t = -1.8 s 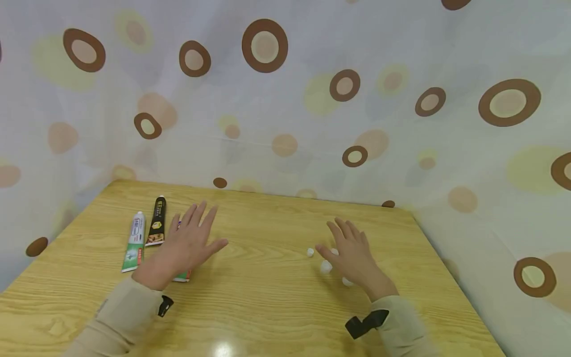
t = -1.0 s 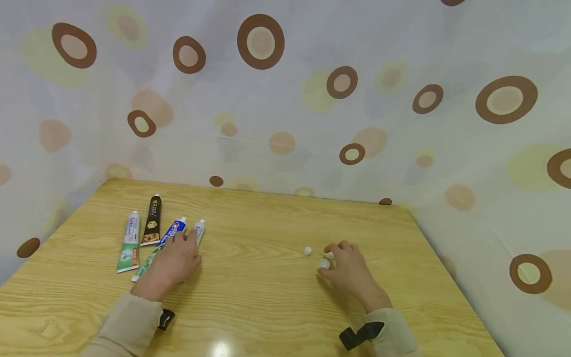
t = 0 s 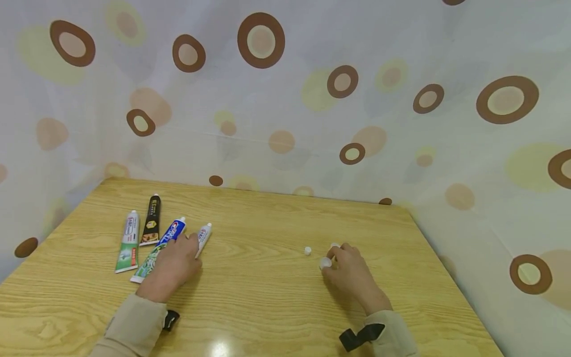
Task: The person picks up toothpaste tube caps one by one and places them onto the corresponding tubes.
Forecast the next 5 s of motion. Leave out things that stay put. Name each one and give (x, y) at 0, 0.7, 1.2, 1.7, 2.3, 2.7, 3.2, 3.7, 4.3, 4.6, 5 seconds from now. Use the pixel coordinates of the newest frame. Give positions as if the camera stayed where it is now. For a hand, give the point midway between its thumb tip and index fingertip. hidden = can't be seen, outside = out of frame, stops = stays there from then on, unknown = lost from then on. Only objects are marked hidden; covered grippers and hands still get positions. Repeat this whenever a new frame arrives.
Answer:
white and green toothpaste tube: (194, 249) (196, 242) (205, 227) (224, 227) (239, 228) (249, 229) (256, 233) (260, 238) (256, 238) (257, 240) (256, 243)
wide white toothpaste cap: (326, 263) (328, 253) (330, 245) (324, 241) (315, 238) (300, 233) (289, 233) (291, 235) (293, 234) (293, 237) (294, 239)
left hand: (207, 248) (210, 237) (222, 222) (237, 225) (251, 227) (260, 232) (264, 235) stops
right hand: (330, 261) (332, 252) (331, 240) (327, 239) (319, 233) (307, 228) (296, 227) (297, 229) stops

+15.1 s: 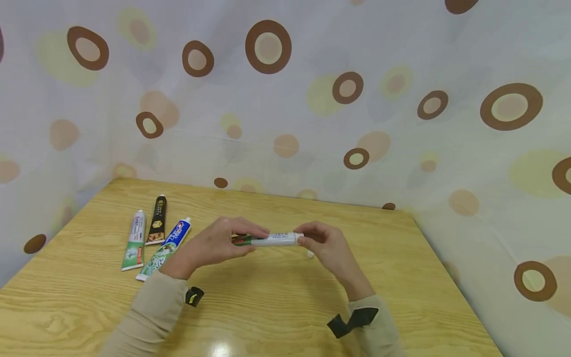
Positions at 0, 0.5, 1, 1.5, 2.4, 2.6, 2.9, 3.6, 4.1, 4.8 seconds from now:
white and green toothpaste tube: (266, 239) (268, 234) (268, 227) (270, 220) (267, 217) (266, 218) (266, 221) stops
wide white toothpaste cap: (299, 238) (300, 232) (299, 226) (298, 219) (292, 217) (291, 218) (290, 221) stops
left hand: (270, 240) (268, 236) (266, 227) (269, 220) (264, 215) (264, 217) (264, 218) (264, 221) (260, 214) (240, 198)
right hand: (302, 233) (304, 228) (303, 222) (302, 216) (296, 215) (296, 216) (296, 218) (294, 219) (314, 208) (332, 214)

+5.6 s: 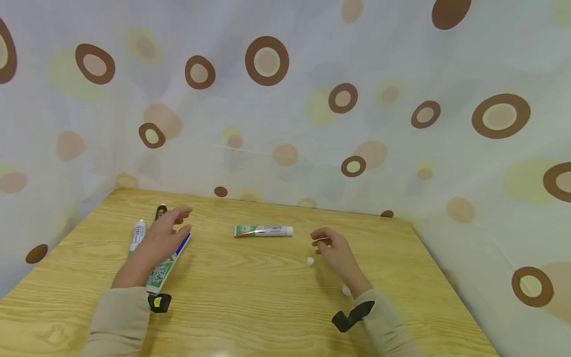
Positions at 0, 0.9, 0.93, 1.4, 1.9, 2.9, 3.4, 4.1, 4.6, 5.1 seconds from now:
blue and green Crest toothpaste tube: (167, 265) (169, 260) (169, 260) (174, 259) (175, 256) (187, 234) (190, 228) (199, 223) (206, 225) (219, 232)
small white toothpaste cap: (310, 262) (307, 261) (307, 260) (306, 263) (307, 263) (308, 264) (308, 263) (308, 263) (308, 253) (303, 247)
left hand: (203, 215) (190, 241) (190, 242) (190, 248) (191, 244) (204, 228) (206, 220) (216, 220) (224, 221) (235, 229)
right hand: (320, 236) (305, 254) (306, 255) (308, 259) (309, 260) (311, 261) (311, 261) (310, 259) (308, 249) (306, 242)

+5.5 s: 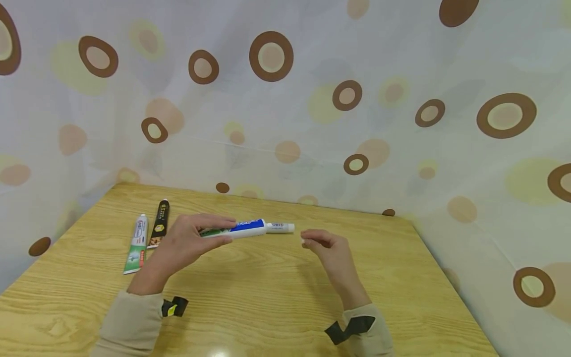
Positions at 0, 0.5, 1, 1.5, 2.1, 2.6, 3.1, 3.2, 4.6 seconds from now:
blue and green Crest toothpaste tube: (227, 232) (240, 241) (244, 244) (244, 244) (245, 245) stops
small white toothpaste cap: (303, 241) (298, 238) (287, 243) (289, 244) stops
left hand: (243, 230) (253, 240) (256, 243) unknown
right hand: (309, 235) (305, 234) (297, 239) stops

